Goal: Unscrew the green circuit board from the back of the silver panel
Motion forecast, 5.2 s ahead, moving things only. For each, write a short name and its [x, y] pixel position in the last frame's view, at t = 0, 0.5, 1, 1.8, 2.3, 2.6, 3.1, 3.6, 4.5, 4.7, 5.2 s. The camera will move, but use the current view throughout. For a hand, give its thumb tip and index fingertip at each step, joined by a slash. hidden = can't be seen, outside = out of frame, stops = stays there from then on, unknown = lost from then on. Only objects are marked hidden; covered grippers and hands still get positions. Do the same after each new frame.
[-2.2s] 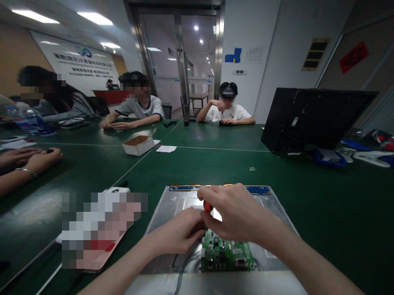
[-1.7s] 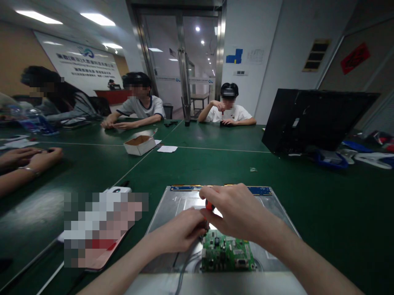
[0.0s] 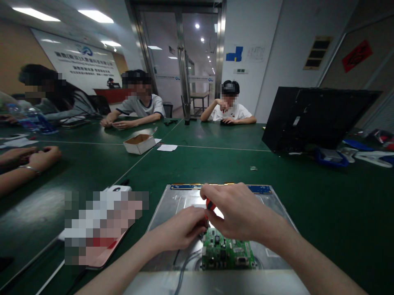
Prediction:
red and black handled screwdriver: [211, 205] [210, 205] [214, 201] [224, 189] [229, 188] [232, 192] [229, 206] [223, 217] [216, 232] [212, 239] [208, 247]
left hand: [204, 229]/[209, 229] [204, 229]/[209, 231] [202, 231]/[207, 230] [201, 215]/[206, 218] [196, 216]/[201, 219] [192, 250]/[198, 257] [199, 265]/[207, 272] [199, 267]/[208, 272] [200, 270]/[207, 272] [201, 268]/[208, 269] [199, 267]/[206, 268]
right hand: [210, 211]/[206, 205] [206, 210]/[207, 204] [209, 207]/[209, 200] [218, 196]/[220, 189] [222, 196]/[224, 188] [225, 201]/[226, 192] [223, 217]/[220, 208] [218, 227]/[214, 218] [211, 246]/[211, 239] [208, 254]/[210, 244] [204, 259]/[208, 250]

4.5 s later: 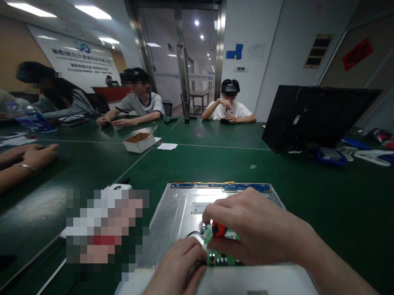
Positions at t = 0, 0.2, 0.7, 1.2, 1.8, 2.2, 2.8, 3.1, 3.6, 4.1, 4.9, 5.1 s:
red and black handled screwdriver: [219, 229] [215, 236] [211, 243] [210, 246] [211, 245] [210, 242] [212, 242] [214, 238] [215, 238] [214, 241] [211, 242] [210, 246]
left hand: [202, 267]/[209, 268] [203, 264]/[210, 266] [201, 263]/[208, 264] [202, 263]/[208, 264] [201, 263]/[208, 264] [201, 264]/[209, 264] [201, 264]/[213, 257] [202, 263]/[215, 252] [200, 258]/[209, 256] [199, 260]/[207, 263] [201, 266]/[214, 258] [204, 267]/[218, 255]
right hand: [214, 243]/[214, 236] [211, 250]/[213, 240] [208, 255]/[211, 247] [207, 252]/[210, 247] [203, 258]/[213, 245] [212, 254]/[213, 247] [211, 252]/[212, 246] [210, 253]/[213, 241] [209, 249]/[214, 240] [214, 248]/[214, 243] [211, 248]/[214, 243] [215, 260]/[214, 251]

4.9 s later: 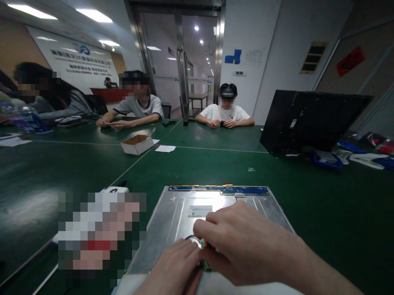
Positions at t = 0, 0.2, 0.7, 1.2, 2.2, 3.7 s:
red and black handled screwdriver: [206, 246] [205, 250] [206, 252] [206, 255] [209, 242] [210, 245]
right hand: [207, 252]/[209, 247] [210, 264]/[209, 255] [208, 257]/[208, 250] [213, 259]/[208, 254] [207, 253]/[207, 245] [210, 252]/[208, 244]

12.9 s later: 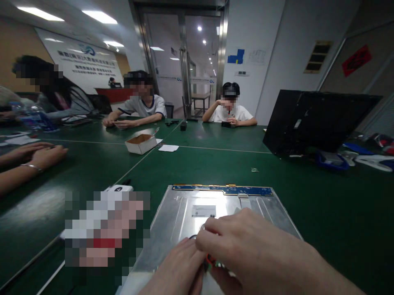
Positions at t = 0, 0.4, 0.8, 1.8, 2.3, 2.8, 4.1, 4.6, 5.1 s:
red and black handled screwdriver: [211, 259] [214, 253] [213, 254] [215, 251] [217, 247] [212, 251] [213, 257] [213, 254] [212, 249]
left hand: [199, 274]/[218, 256] [199, 272]/[212, 265] [198, 274]/[213, 264] [199, 272]/[210, 268] [199, 274]/[212, 268] [199, 273]/[214, 266] [200, 275]/[218, 258] [200, 272]/[218, 258] [200, 271]/[214, 262]
right hand: [214, 267]/[211, 263] [211, 262]/[213, 253] [214, 259]/[213, 254] [211, 258]/[213, 249] [209, 259]/[215, 248] [213, 259]/[212, 257] [216, 264]/[210, 259] [213, 257]/[210, 254] [212, 253]/[212, 251]

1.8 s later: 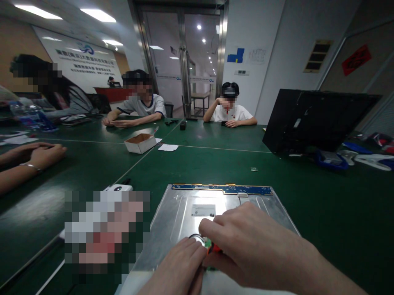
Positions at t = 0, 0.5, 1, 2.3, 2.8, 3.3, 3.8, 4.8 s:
left hand: [198, 270]/[210, 267] [199, 272]/[212, 266] [199, 271]/[213, 264] [199, 273]/[218, 256] [200, 271]/[217, 256] [200, 269]/[214, 260] [201, 270]/[216, 260] unknown
right hand: [211, 257]/[212, 248] [209, 258]/[215, 246] [213, 258]/[212, 255] [216, 262]/[210, 257] [213, 255]/[210, 252] [212, 251]/[212, 250] [212, 255]/[210, 250] [211, 255]/[212, 255]

